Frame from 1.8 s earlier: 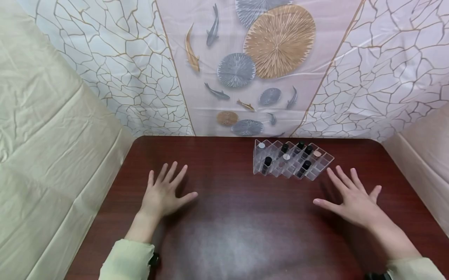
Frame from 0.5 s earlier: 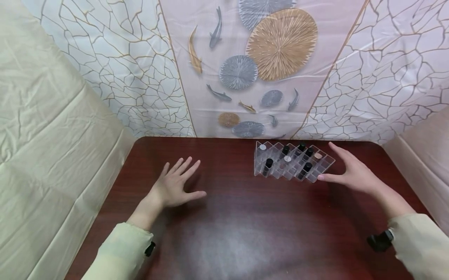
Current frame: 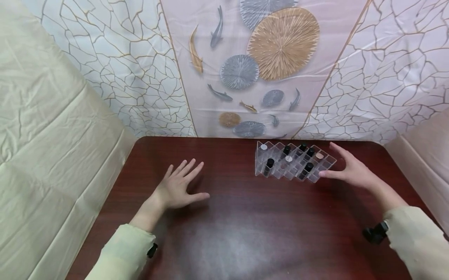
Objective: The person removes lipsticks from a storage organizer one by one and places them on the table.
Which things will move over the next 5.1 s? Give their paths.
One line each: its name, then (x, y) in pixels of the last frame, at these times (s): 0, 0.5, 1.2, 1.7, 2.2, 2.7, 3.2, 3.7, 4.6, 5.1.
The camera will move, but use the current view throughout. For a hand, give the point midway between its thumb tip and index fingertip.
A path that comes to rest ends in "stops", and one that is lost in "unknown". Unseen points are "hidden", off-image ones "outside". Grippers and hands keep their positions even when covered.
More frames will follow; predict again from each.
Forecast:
clear plastic lipstick organizer: (293, 162) (293, 162) (293, 162) (293, 161) (291, 162) (283, 164) (272, 165) (262, 167) (251, 168) (251, 168)
silver lipstick: (263, 152) (263, 152) (263, 152) (263, 152) (260, 152) (252, 154) (241, 156) (232, 158) (221, 160) (221, 160)
black lipstick: (269, 166) (269, 166) (269, 166) (269, 166) (266, 167) (257, 169) (246, 171) (236, 172) (226, 175) (227, 175)
black lipstick: (286, 152) (286, 152) (286, 152) (286, 152) (283, 154) (275, 155) (264, 157) (255, 157) (244, 159) (245, 159)
right hand: (328, 157) (325, 159) (323, 160) (322, 161) (319, 163) (311, 164) (300, 165) (291, 166) (279, 166) (280, 166)

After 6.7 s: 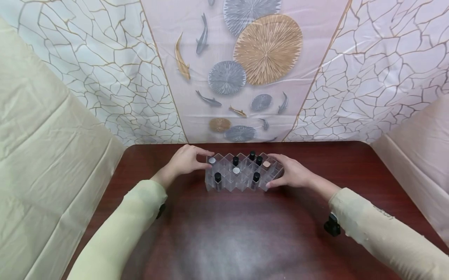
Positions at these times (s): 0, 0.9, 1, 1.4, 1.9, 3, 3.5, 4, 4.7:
silver lipstick: (213, 165) (213, 165) (213, 165) (213, 164) (213, 161) (198, 160) (191, 176) (187, 190) (181, 200)
left hand: (218, 160) (219, 161) (219, 161) (219, 159) (219, 155) (204, 154) (197, 169) (192, 183) (186, 196)

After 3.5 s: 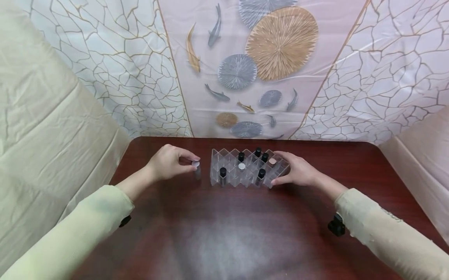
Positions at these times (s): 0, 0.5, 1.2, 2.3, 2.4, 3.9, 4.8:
silver lipstick: (197, 170) (193, 184) (187, 194) (186, 198) stops
left hand: (203, 164) (198, 177) (192, 190) (191, 194) (191, 194) (212, 170) (224, 169)

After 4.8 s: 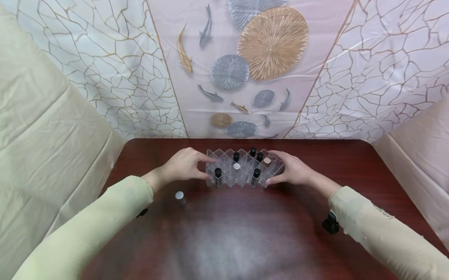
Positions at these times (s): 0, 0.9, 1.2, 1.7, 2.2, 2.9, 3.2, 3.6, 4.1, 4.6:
black lipstick: (218, 176) (218, 176) (219, 176) (219, 173) (217, 169) (212, 170) (210, 175) (208, 182) (207, 190) (207, 197)
left hand: (219, 170) (223, 171) (224, 171) (224, 169) (222, 166) (218, 166) (215, 170) (214, 178) (212, 186) (212, 191)

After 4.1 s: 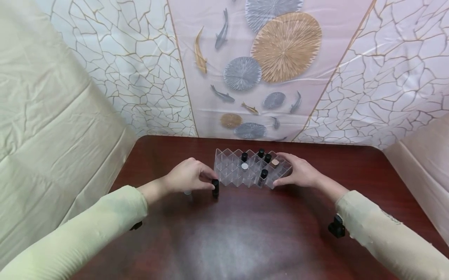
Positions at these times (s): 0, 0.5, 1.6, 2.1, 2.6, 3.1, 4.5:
black lipstick: (215, 187) (215, 194) (210, 196) stops
left hand: (221, 183) (220, 189) (215, 191) (214, 190) (220, 176) (231, 163) (248, 151)

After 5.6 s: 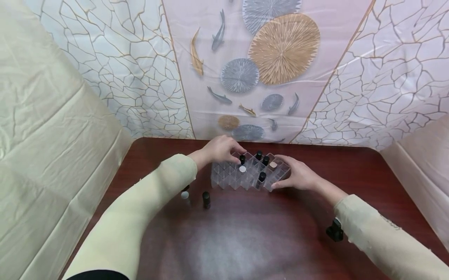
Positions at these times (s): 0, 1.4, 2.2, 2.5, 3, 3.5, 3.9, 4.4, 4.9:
black lipstick: (242, 161) (242, 159) (242, 153) (239, 156) (235, 170) (229, 185) (225, 192) (224, 199) (224, 201)
left hand: (247, 157) (247, 154) (247, 147) (244, 149) (240, 163) (233, 178) (230, 186) (229, 193) (230, 195)

